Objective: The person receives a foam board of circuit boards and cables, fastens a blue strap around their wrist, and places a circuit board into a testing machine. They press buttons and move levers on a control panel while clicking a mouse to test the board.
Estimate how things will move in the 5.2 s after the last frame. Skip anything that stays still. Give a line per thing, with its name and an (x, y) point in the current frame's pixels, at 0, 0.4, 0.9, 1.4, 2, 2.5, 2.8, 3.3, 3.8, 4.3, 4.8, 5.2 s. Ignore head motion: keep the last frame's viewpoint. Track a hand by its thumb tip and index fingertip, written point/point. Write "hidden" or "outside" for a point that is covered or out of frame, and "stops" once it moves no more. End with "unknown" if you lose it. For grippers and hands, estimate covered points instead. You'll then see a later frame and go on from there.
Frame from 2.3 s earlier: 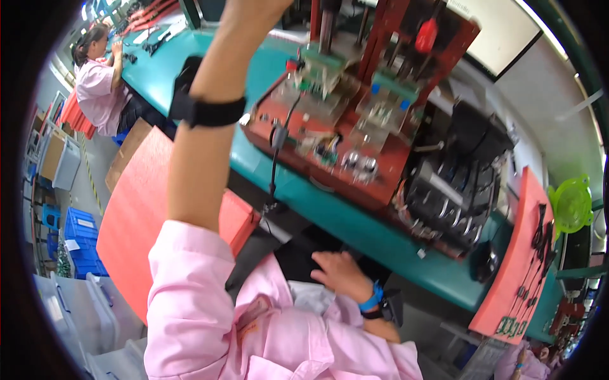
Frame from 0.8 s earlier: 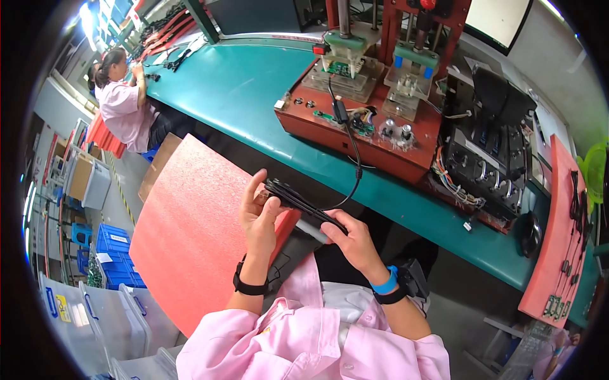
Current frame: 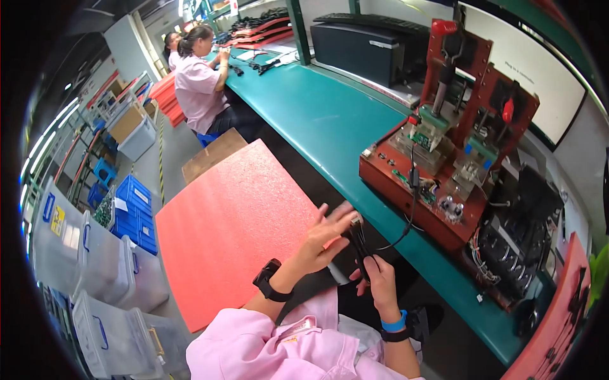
black USB cable with green circuit board: (362, 249) (360, 242) (343, 206) (342, 204) (333, 188) (343, 193) (338, 193) (346, 189) (351, 188) (350, 179) stops
left hand: (343, 237)/(350, 213) (363, 233)/(369, 223) (342, 174)/(336, 170) (343, 165)/(337, 160) (365, 145)/(360, 141) (377, 150)/(378, 147) (369, 152)/(376, 150) (368, 147)/(365, 146) (367, 140)/(366, 140) (360, 164)/(375, 152) (367, 172)/(381, 160) (383, 174)/(407, 162)
right hand: (366, 258)/(356, 265) (363, 256)/(359, 262) (362, 290)/(370, 285) (363, 301)/(371, 295) (433, 303)/(447, 294) (382, 173)/(388, 169) (383, 161)/(386, 160) (379, 154)/(382, 157) (371, 155)/(376, 155) (376, 163)/(383, 159) (386, 180)/(392, 175) (371, 216)/(384, 195)

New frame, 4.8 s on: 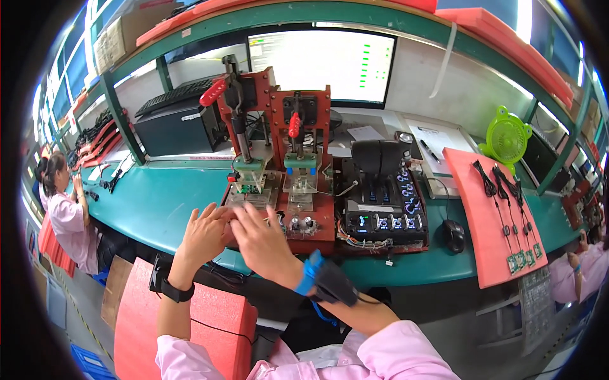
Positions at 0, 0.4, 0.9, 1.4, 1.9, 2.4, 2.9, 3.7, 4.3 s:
left hand: (228, 238)/(232, 221) (239, 232)/(251, 211) (240, 239)/(250, 225) (267, 224)/(265, 217) (272, 232)/(266, 226) (272, 235)/(263, 220) (269, 238)/(251, 218) (305, 254)/(292, 219) (304, 263)/(293, 227)
right hand: (242, 237)/(245, 230) (253, 270)/(251, 247) (263, 262)/(263, 229) (314, 282)/(316, 275) (319, 279)/(319, 278) (295, 268)/(296, 246) (284, 266)/(284, 228) (320, 282)/(321, 265) (326, 275)/(333, 274)

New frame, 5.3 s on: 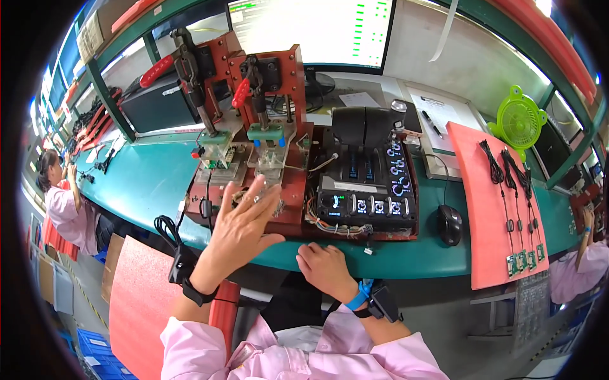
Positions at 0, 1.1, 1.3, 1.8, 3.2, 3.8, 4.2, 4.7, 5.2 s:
left hand: (277, 238)/(277, 197) (278, 234)/(271, 201) (272, 224)/(265, 206) (277, 201)/(275, 197) (273, 204)/(274, 198) (326, 260)/(316, 261) (331, 265)/(320, 266) (331, 264)/(321, 265) (328, 267)/(316, 268)
right hand: (302, 261)/(306, 256) (320, 273)/(321, 260) (331, 270)/(330, 257) (334, 256)/(334, 254) (336, 257)/(336, 256) (337, 200)/(344, 194) (343, 209)/(347, 206) (347, 208)/(354, 204) (369, 212)/(374, 204)

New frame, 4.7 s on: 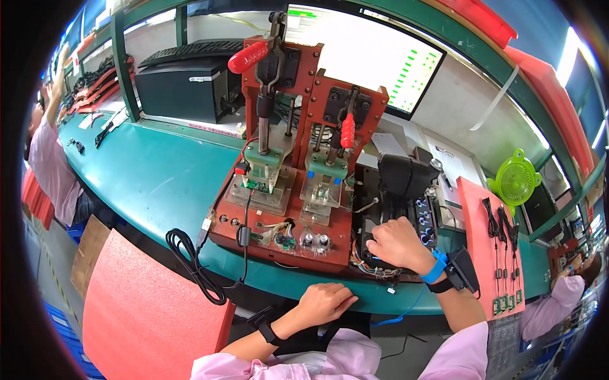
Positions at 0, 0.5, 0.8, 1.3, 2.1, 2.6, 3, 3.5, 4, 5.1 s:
left hand: (354, 299)/(344, 299) (350, 301)/(339, 301) (345, 301)/(338, 300) (338, 298)/(334, 299) unknown
right hand: (376, 249)/(382, 246) (398, 256)/(403, 249) (409, 263)/(413, 258) (420, 252)/(424, 245) (416, 228)/(425, 235) (427, 229)/(428, 228) (423, 223)/(428, 223) (432, 228)/(428, 227) (340, 268)/(346, 267) (440, 215)/(443, 214)

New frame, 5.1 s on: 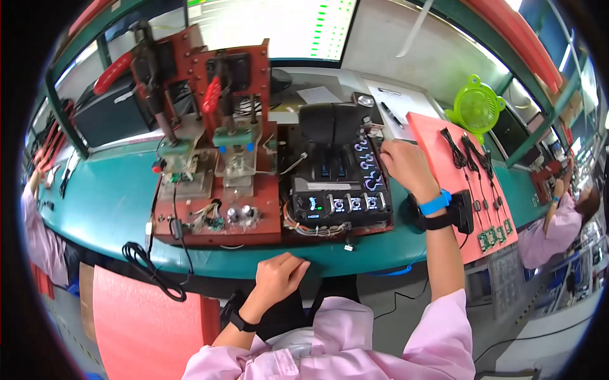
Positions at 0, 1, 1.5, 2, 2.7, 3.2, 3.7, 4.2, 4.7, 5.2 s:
left hand: (306, 264)/(301, 266) (305, 270)/(299, 271) (307, 270)/(299, 271) (306, 269)/(300, 270) (307, 270)/(299, 271) (311, 275)/(307, 274) (365, 263)/(386, 271) (365, 328)/(387, 316) (362, 304)/(380, 301) (360, 319)/(391, 315)
right hand: (385, 155)/(388, 153) (368, 162)/(365, 157) (364, 155)/(359, 149) (360, 143)/(359, 141) (292, 109)/(303, 109) (293, 124)/(303, 118) (226, 374)/(234, 356) outside (234, 359)/(243, 351) outside

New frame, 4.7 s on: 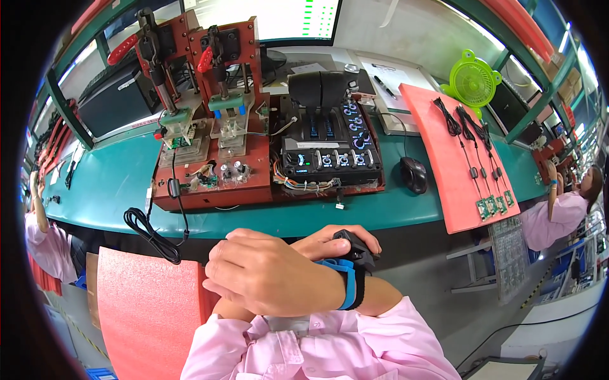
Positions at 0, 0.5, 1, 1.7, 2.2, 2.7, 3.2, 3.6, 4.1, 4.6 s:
black throttle lever: (304, 88) (304, 88) (304, 88) (304, 91) (308, 107) (312, 94) (307, 88) (299, 92) stops
black throttle lever: (334, 88) (334, 88) (334, 88) (334, 87) (326, 79) (341, 92) (335, 82) stops
left hand: (350, 247)/(373, 254) (346, 260)/(383, 266) (355, 259)/(388, 271) (292, 220)/(288, 221) (294, 223)/(289, 224) (298, 225)/(292, 226) (297, 226)/(293, 227) (300, 224)/(294, 226) (303, 226)/(295, 226) (299, 220)/(292, 221)
right hand: (215, 297)/(226, 290) (223, 317)/(233, 334) (213, 302)/(220, 297) (283, 90)/(294, 81) (290, 144)/(296, 99) (310, 78)/(327, 68) (314, 120)/(321, 82) (273, 81)/(292, 84) (276, 78)/(292, 81) (279, 82)/(292, 84)

